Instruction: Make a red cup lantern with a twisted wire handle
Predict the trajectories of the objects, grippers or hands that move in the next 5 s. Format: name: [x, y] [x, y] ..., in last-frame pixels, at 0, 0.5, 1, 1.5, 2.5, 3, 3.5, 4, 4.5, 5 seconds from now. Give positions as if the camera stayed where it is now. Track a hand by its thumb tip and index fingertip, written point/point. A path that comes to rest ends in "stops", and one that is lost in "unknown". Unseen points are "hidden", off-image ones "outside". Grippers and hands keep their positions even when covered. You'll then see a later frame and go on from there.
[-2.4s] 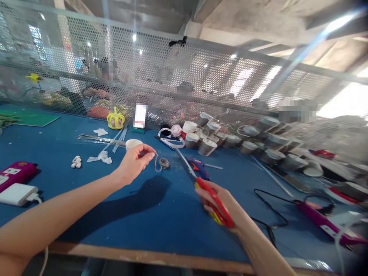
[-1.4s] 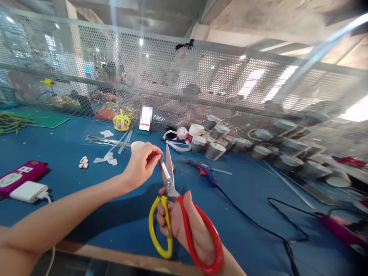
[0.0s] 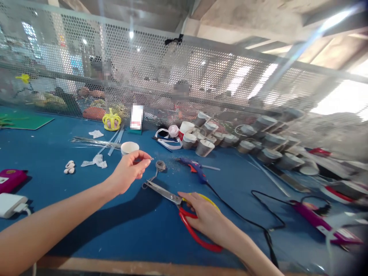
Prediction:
blue hot glue gun: [195, 168] [195, 165] [202, 143] [193, 150] [194, 154] [194, 150] [195, 150] [194, 152] [197, 149] [197, 148]
thin grey ribbon strip: [149, 159] [156, 168] [160, 156] [160, 151] [161, 152] stops
left hand: [152, 160]/[149, 161] [163, 167]/[159, 167] [166, 151]/[161, 153] [164, 148]/[161, 151] [164, 150]/[161, 153] stops
right hand: [185, 214]/[177, 194] [198, 174]/[198, 174] [191, 158]/[188, 161] [186, 168]/[194, 184] [187, 172]/[187, 186] [187, 168]/[197, 187] [188, 168]/[196, 185] [186, 171]/[195, 186] [188, 164]/[189, 177] [188, 164]/[187, 173]

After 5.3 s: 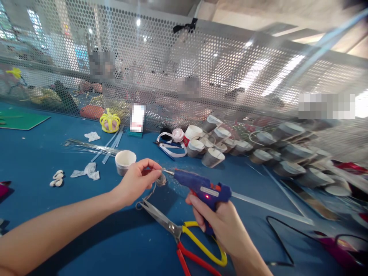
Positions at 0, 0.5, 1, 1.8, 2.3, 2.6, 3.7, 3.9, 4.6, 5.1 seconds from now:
blue hot glue gun: [204, 189] [207, 188] [205, 189] [205, 181] [201, 175] [193, 178] [194, 199] stops
thin grey ribbon strip: [160, 171] [161, 172] [161, 171] [160, 172] [159, 170] [158, 174] [158, 194] stops
left hand: [163, 170]/[159, 171] [164, 172]/[160, 172] [163, 171]/[160, 170] [161, 173]/[159, 173] [160, 173]/[157, 171] [160, 175]/[156, 174] [162, 191]/[156, 190] [161, 192]/[155, 190] [162, 197]/[157, 195] [162, 195]/[156, 193]
right hand: [189, 192]/[189, 202] [192, 192]/[189, 198] [191, 194]/[189, 200] [196, 186]/[195, 188] [192, 173]/[197, 184] [193, 176]/[199, 188] [171, 215]/[164, 197] [176, 199]/[174, 174] [173, 191]/[175, 194] [174, 188]/[178, 205]

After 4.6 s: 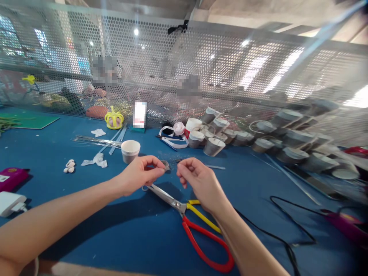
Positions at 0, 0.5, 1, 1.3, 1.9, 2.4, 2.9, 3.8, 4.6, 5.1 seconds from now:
right hand: [177, 165]/[179, 169] [177, 161]/[182, 178] [179, 161]/[177, 167] [178, 162]/[166, 169] [168, 168]/[167, 177] [181, 160]/[165, 164] [183, 159]/[167, 163] [183, 164]/[163, 163] [181, 162]/[162, 164] [179, 162]/[160, 165]

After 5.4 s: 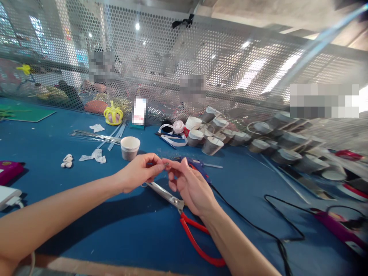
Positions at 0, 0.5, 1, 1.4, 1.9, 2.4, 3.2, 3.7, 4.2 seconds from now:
thin grey ribbon strip: [164, 166] [164, 168] [164, 170] [156, 190] [167, 172] [157, 190] [164, 168] stops
left hand: [169, 165]/[162, 169] [167, 169]/[160, 168] [168, 170]/[160, 169] [176, 172]/[166, 182] [169, 172]/[163, 177] [175, 173]/[168, 182] [167, 169]/[164, 175] [166, 170]/[164, 176] [167, 169]/[165, 178]
right hand: [181, 157]/[164, 160] [181, 157]/[163, 160] [170, 165]/[161, 164] [171, 165]/[170, 169] [171, 164]/[165, 166] [171, 163]/[169, 169] [177, 158]/[165, 158] [166, 166]/[163, 164] [168, 166]/[167, 173]

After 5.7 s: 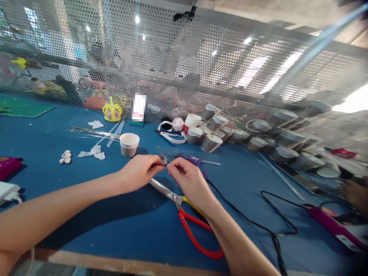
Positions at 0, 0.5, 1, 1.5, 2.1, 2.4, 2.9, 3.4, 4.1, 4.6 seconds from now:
thin grey ribbon strip: [165, 166] [165, 167] [165, 165] [162, 159] [165, 166] [163, 155] [168, 168] stops
left hand: [162, 167]/[161, 172] [162, 171]/[161, 176] [161, 170]/[160, 173] [160, 159]/[162, 167] [167, 169]/[163, 177] [161, 156]/[161, 165] [169, 167]/[165, 178] [168, 171]/[164, 178] [165, 172]/[163, 179] [168, 171]/[165, 179]
right hand: [166, 165]/[169, 173] [167, 165]/[171, 180] [172, 159]/[167, 164] [163, 179]/[165, 190] [167, 162]/[172, 173] [161, 178]/[165, 186] [176, 156]/[176, 171] [170, 165]/[171, 173] [172, 162]/[176, 174] [171, 159]/[173, 167]

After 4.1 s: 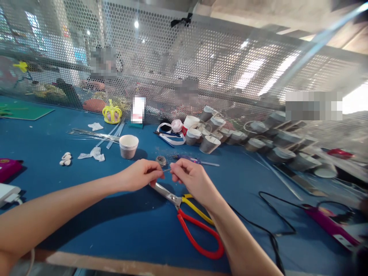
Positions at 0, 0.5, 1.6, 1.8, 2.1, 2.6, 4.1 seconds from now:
thin grey ribbon strip: [166, 171] [165, 171] [156, 180] [160, 186] [159, 170] [163, 158] [163, 168]
left hand: [164, 173]/[161, 180] [167, 172]/[164, 180] [165, 175]/[164, 184] [170, 175]/[168, 183] [164, 172]/[162, 180] [156, 162]/[158, 169] [158, 169]/[160, 179]
right hand: [170, 163]/[174, 175] [170, 160]/[171, 168] [170, 162]/[167, 164] [172, 160]/[170, 160] [179, 157]/[173, 159] [178, 162]/[173, 172] [179, 168]/[180, 179]

